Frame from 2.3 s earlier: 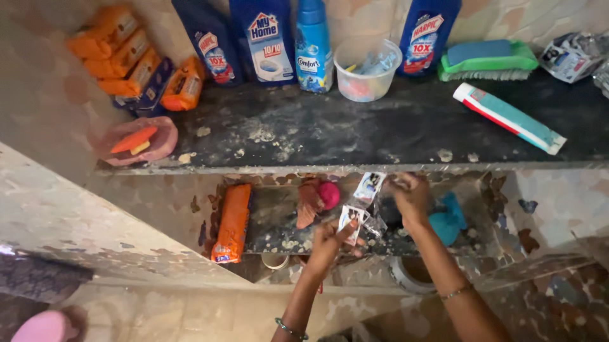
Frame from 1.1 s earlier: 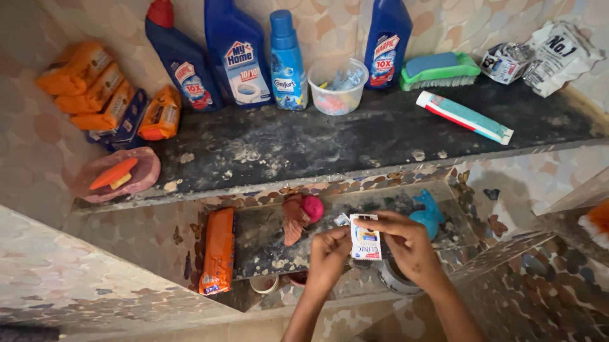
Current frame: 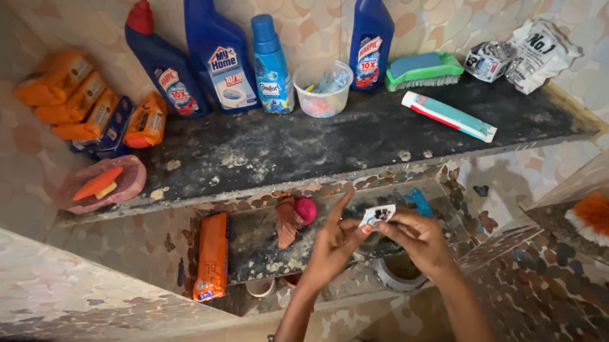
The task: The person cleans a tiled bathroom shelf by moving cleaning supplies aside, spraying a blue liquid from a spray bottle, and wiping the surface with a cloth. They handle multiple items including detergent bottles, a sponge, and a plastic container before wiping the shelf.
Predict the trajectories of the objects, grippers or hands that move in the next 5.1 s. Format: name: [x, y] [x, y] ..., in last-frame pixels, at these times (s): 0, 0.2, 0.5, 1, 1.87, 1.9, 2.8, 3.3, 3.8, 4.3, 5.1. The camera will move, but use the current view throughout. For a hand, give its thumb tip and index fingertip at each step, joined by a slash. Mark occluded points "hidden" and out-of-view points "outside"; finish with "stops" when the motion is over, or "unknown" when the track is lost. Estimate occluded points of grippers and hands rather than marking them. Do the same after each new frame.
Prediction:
strip of white Clinic shampoo sachets: [377, 218] [378, 214] [383, 211] [375, 228] [385, 222] [387, 221] [384, 248] [377, 240] [370, 233] [379, 238] [343, 240]
left hand: [366, 231]/[349, 192] [371, 231]/[360, 200] [370, 228]/[383, 226] [375, 236]/[382, 220] [377, 240]/[377, 231] [379, 240]/[382, 239] [385, 259]/[390, 240] [385, 256]/[386, 232] [372, 255]/[344, 202] [355, 238]/[373, 250] [339, 256]/[340, 238]
right hand: [386, 228]/[378, 220] [387, 223]/[383, 216] [393, 217]/[387, 207] [395, 224]/[376, 213] [394, 233]/[387, 221] [395, 232]/[389, 220] [397, 244]/[381, 235] [398, 228]/[388, 211] [386, 253]/[374, 234] [393, 231]/[384, 218] [347, 241]/[337, 226]

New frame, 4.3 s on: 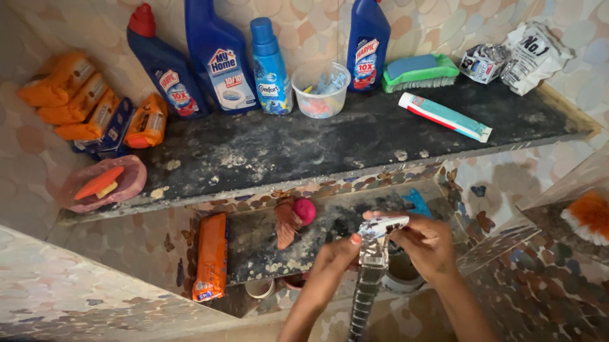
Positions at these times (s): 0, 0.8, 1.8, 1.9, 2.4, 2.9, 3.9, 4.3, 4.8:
strip of white Clinic shampoo sachets: [377, 237] [341, 240] [328, 206] [328, 206] [336, 213] [347, 235] [339, 226] stops
left hand: [354, 238]/[372, 250] [338, 255]/[339, 238] [318, 242]/[310, 212] [324, 228]/[305, 186] [329, 232]/[317, 194] [320, 237]/[341, 248] [331, 248]/[314, 208] [335, 252]/[314, 206] [331, 246]/[302, 208]
right hand: [391, 231]/[382, 218] [346, 240]/[336, 226] [342, 226]/[339, 189] [342, 224]/[343, 190] [347, 229]/[347, 193] [358, 229]/[349, 210] [373, 228]/[360, 185] [351, 239]/[350, 187] [350, 248]/[348, 205]

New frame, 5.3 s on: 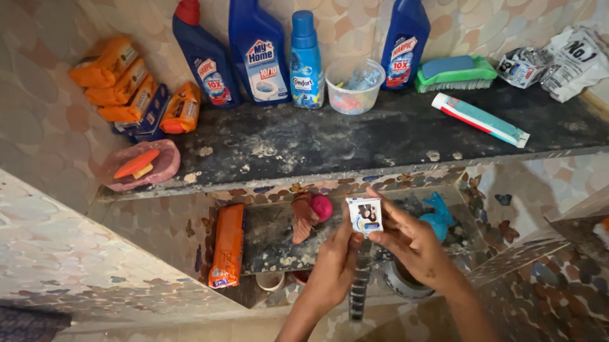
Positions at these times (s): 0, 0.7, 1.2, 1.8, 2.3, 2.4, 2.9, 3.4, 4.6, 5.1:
strip of white Clinic shampoo sachets: [365, 217] [379, 237] [370, 229] [362, 223] [369, 227] [371, 227] [371, 222] [369, 237] [353, 223] [370, 217]
left hand: [356, 242]/[348, 202] [357, 248]/[372, 248] [368, 247]/[358, 208] [366, 248]/[333, 203] [361, 249]/[351, 200] [358, 254]/[351, 203] [359, 237]/[357, 250] [362, 251]/[366, 238] [357, 255]/[324, 204] [362, 243]/[359, 229]
right hand: [372, 237]/[371, 192] [389, 240]/[386, 230] [396, 226]/[390, 199] [382, 230]/[376, 202] [375, 245]/[370, 211] [376, 244]/[371, 209] [378, 234]/[379, 201] [378, 239]/[373, 231] [372, 237]/[362, 218] [380, 235]/[380, 204]

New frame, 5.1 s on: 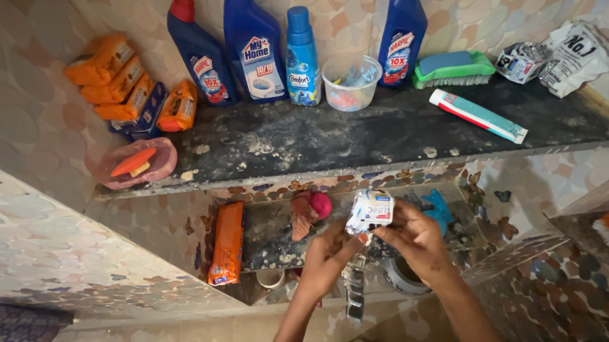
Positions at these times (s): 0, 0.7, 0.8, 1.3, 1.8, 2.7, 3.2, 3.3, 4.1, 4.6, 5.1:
strip of white Clinic shampoo sachets: [370, 213] [370, 236] [369, 236] [361, 227] [365, 227] [369, 234] [367, 242] [366, 240] [365, 229] [367, 225] [362, 239]
left hand: [362, 239]/[360, 225] [367, 257]/[348, 217] [373, 261]/[356, 213] [370, 258]/[341, 197] [366, 253]/[320, 191] [345, 236]/[366, 237] [374, 258]/[372, 237] [371, 263]/[365, 228] [374, 258]/[363, 225] [357, 250]/[347, 223] [358, 243]/[344, 215]
right hand: [381, 231]/[381, 200] [377, 236]/[377, 221] [378, 235]/[375, 223] [386, 237]/[377, 199] [373, 252]/[369, 212] [372, 244]/[377, 220] [369, 255]/[371, 240] [378, 247]/[371, 241] [381, 243]/[377, 210] [377, 246]/[380, 206] [384, 247]/[371, 224]

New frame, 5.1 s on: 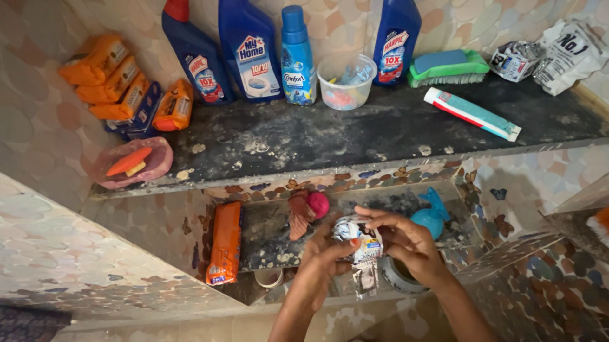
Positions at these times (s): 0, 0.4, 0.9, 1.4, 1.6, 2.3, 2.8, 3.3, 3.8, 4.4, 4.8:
strip of white Clinic shampoo sachets: [359, 239] [348, 229] [372, 236] [418, 208] [451, 194] [574, 33] [555, 21] [551, 26] [530, 29] [528, 35] [517, 36]
left hand: [355, 243]/[341, 214] [360, 255]/[323, 193] [365, 260]/[373, 204] [423, 253]/[392, 196] [445, 226]/[425, 179] [525, 51]/[516, 25] [518, 57]/[509, 47] [529, 63]/[505, 55] [536, 69]/[502, 39] [529, 71]/[511, 38] [513, 70]/[500, 37]
right hand: [381, 247]/[368, 224] [380, 232]/[359, 225] [380, 240]/[364, 223] [417, 218]/[432, 190] [450, 209]/[470, 171] [576, 47]/[605, 13] [547, 29]/outside [546, 28]/[590, 0] [522, 37]/[559, 6] [549, 26]/[550, 49] [539, 29]/[539, 53]

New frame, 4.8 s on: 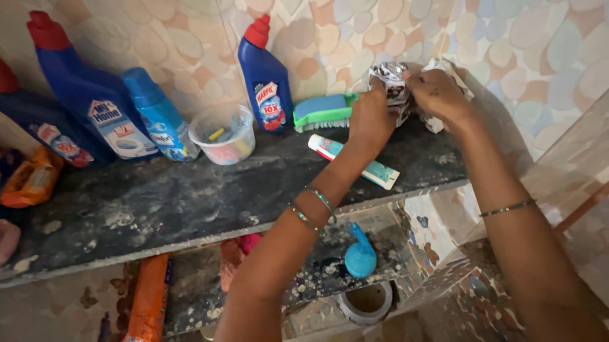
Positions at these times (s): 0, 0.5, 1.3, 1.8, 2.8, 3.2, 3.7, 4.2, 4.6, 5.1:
long orange plastic packet: [148, 299] [148, 299] [148, 299] [148, 299] [148, 299] [152, 301] [155, 314] [183, 339] outside [323, 228]
left hand: [392, 113]/[374, 82] [395, 110]/[385, 90] [319, 202]/[319, 190] [267, 315]/[267, 297] [162, 325]/[143, 315] [159, 334]/[132, 338] outside/[164, 339] outside/[177, 340] outside/[218, 329] [296, 282]/[287, 231]
right hand: [406, 74]/[416, 94] [411, 76]/[425, 69] [348, 212]/[340, 197] [292, 315]/[279, 302] [178, 327]/[172, 318] [155, 332]/[166, 313] [158, 328]/[170, 327] outside/[215, 332] outside/[266, 330] [360, 300]/[372, 258]

